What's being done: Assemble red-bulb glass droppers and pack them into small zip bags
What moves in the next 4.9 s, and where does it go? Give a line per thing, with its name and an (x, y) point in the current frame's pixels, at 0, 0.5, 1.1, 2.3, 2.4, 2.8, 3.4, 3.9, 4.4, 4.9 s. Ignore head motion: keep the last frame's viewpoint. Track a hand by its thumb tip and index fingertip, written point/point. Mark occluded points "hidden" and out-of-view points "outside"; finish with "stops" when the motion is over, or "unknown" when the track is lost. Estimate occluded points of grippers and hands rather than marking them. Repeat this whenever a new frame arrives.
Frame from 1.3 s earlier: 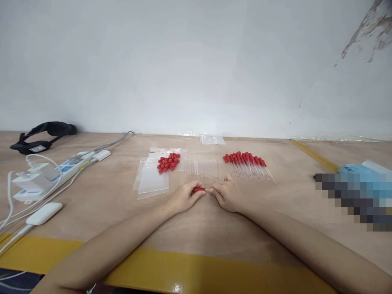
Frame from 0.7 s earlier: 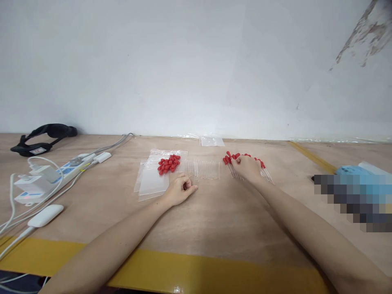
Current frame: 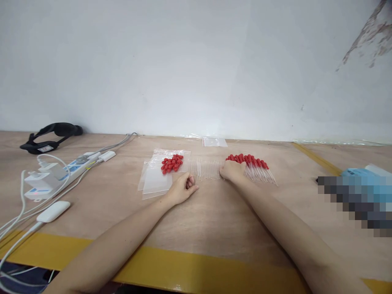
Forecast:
red rubber bulb: hidden hidden (175, 158) (203, 184) (203, 187) (204, 191) (203, 188) (236, 153) hidden hidden
clear glass dropper tube: (219, 173) (226, 173) (226, 177) (214, 187) (214, 189) (215, 191) (211, 189) (241, 162) hidden hidden
left hand: (198, 187)/(194, 185) (181, 164)/(179, 162) (179, 160)/(178, 160) (207, 186)/(206, 186) (207, 188)/(207, 189) (209, 193)/(209, 193) (205, 191)/(207, 188) (197, 187)/(198, 183) (197, 188)/(198, 184) (193, 182)/(193, 177)
right hand: (223, 168)/(225, 172) (226, 170)/(227, 171) (227, 178)/(225, 175) (217, 191)/(215, 191) (217, 191)/(214, 191) (219, 190)/(216, 192) (214, 190)/(215, 199) (240, 161)/(242, 168) (228, 163)/(231, 168) (218, 166)/(220, 167)

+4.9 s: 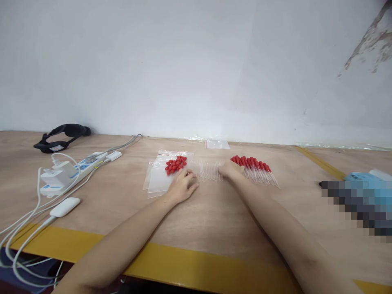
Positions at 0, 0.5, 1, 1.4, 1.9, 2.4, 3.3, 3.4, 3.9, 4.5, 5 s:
red rubber bulb: hidden (177, 160) (193, 177) (201, 184) (205, 183) (205, 190) (209, 177) (226, 162) (252, 160) hidden hidden
clear glass dropper tube: (220, 172) (229, 172) (225, 181) (221, 186) (216, 187) (216, 191) (219, 181) (236, 168) (257, 167) hidden hidden
left hand: (196, 183)/(196, 178) (178, 161)/(176, 164) (190, 179)/(191, 178) (203, 184)/(203, 186) (209, 186)/(210, 185) (210, 192)/(210, 192) (205, 186)/(207, 177) (201, 186)/(202, 174) (200, 187)/(201, 181) (199, 186)/(199, 183) (182, 167)/(181, 166)
right hand: (221, 167)/(223, 169) (231, 174)/(233, 176) (229, 184)/(227, 182) (226, 188)/(224, 188) (220, 191)/(219, 192) (221, 191)/(219, 193) (223, 181)/(221, 185) (236, 171)/(233, 174) (252, 166)/(254, 167) (219, 168)/(222, 171) (221, 167)/(223, 171)

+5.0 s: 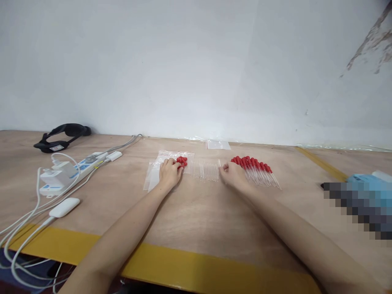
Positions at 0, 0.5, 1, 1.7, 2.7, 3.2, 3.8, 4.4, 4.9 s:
red rubber bulb: (180, 164) (197, 174) (196, 175) (207, 187) (208, 196) (218, 172) (262, 167) hidden hidden
clear glass dropper tube: (220, 167) (228, 182) (226, 185) (219, 191) (217, 196) (227, 177) hidden hidden hidden
red rubber bulb: hidden (192, 173) (191, 175) (190, 179) (190, 179) (192, 178) (191, 177) (194, 178) (195, 181)
left hand: (182, 167)/(181, 166) (191, 175)/(193, 174) (193, 180)/(201, 175) (210, 189)/(212, 189) (214, 198)/(216, 199) (202, 186)/(200, 176) (193, 178)/(191, 179) (196, 180)/(197, 178) (199, 182)/(199, 182)
right hand: (222, 168)/(223, 172) (232, 187)/(229, 184) (230, 188)/(226, 186) (223, 194)/(218, 191) (219, 196)/(219, 199) (230, 179)/(225, 180) (259, 169)/(259, 171) (221, 169)/(223, 169) (217, 166)/(218, 169)

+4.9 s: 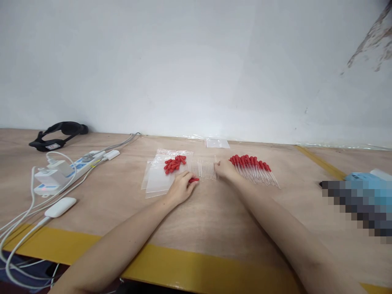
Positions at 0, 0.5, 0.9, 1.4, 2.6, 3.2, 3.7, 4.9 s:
red rubber bulb: (194, 180) (202, 184) (202, 186) (204, 192) (248, 154) (247, 160) hidden hidden
clear glass dropper tube: (215, 170) (215, 185) (213, 188) (214, 193) (254, 163) (250, 167) hidden hidden
red rubber bulb: hidden hidden hidden hidden hidden (171, 163) (173, 163) (205, 185)
clear glass dropper tube: hidden hidden hidden hidden hidden hidden (216, 170) (216, 187)
left hand: (197, 181)/(198, 180) (205, 186)/(205, 186) (205, 187)/(206, 188) (207, 193)/(209, 195) (174, 167)/(173, 164) (173, 164)/(172, 163) (174, 165)/(174, 166) (208, 187)/(210, 186)
right hand: (215, 165)/(217, 167) (221, 188)/(220, 189) (218, 191)/(217, 193) (219, 193)/(217, 196) (250, 162)/(253, 167) (244, 165)/(248, 167) (216, 168)/(220, 170) (221, 191)/(218, 190)

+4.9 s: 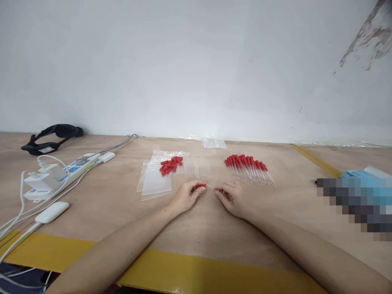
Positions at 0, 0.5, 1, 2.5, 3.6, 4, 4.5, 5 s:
red rubber bulb: (201, 186) (202, 190) (203, 193) (224, 161) (218, 161) stops
clear glass dropper tube: (213, 188) (212, 191) (214, 193) hidden hidden (220, 172) stops
red rubber bulb: hidden hidden hidden (170, 166) (200, 191) (201, 191) (200, 184) (202, 187)
clear glass dropper tube: hidden hidden hidden hidden (210, 170) (225, 176) (211, 187) (212, 189)
left hand: (205, 188)/(207, 187) (205, 192)/(207, 192) (208, 195)/(209, 196) (171, 169)/(174, 164) (201, 194)/(204, 194) (204, 191)/(206, 192) (203, 187)/(204, 185) (205, 189)/(205, 189)
right hand: (218, 192)/(215, 191) (217, 193)/(213, 193) (218, 193)/(215, 195) (225, 166)/(230, 170) (212, 167)/(214, 168) (227, 177)/(226, 175) (217, 192)/(214, 190) (217, 192)/(214, 193)

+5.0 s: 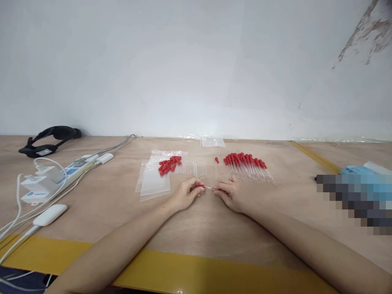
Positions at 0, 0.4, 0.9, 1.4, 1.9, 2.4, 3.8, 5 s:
red rubber bulb: (200, 186) (201, 191) (201, 189) (221, 158) stops
clear glass dropper tube: (211, 189) (211, 191) (210, 190) (226, 164) hidden hidden (223, 170) (223, 170)
red rubber bulb: hidden hidden hidden hidden (164, 167) (160, 164) (201, 185) (211, 173)
clear glass dropper tube: hidden hidden hidden hidden hidden (215, 164) (212, 189) (220, 180)
left hand: (204, 188)/(204, 188) (206, 193)/(205, 192) (205, 192)/(206, 190) (169, 169)/(168, 166) (168, 169)/(166, 165) (162, 165)/(162, 162) (205, 187)/(204, 188) (189, 177)/(188, 170)
right hand: (216, 191)/(213, 192) (216, 190)/(214, 193) (212, 190)/(212, 197) (224, 162)/(228, 169) (216, 166)/(220, 168) (219, 167)/(222, 168) (217, 193)/(215, 194) (221, 179)/(222, 186)

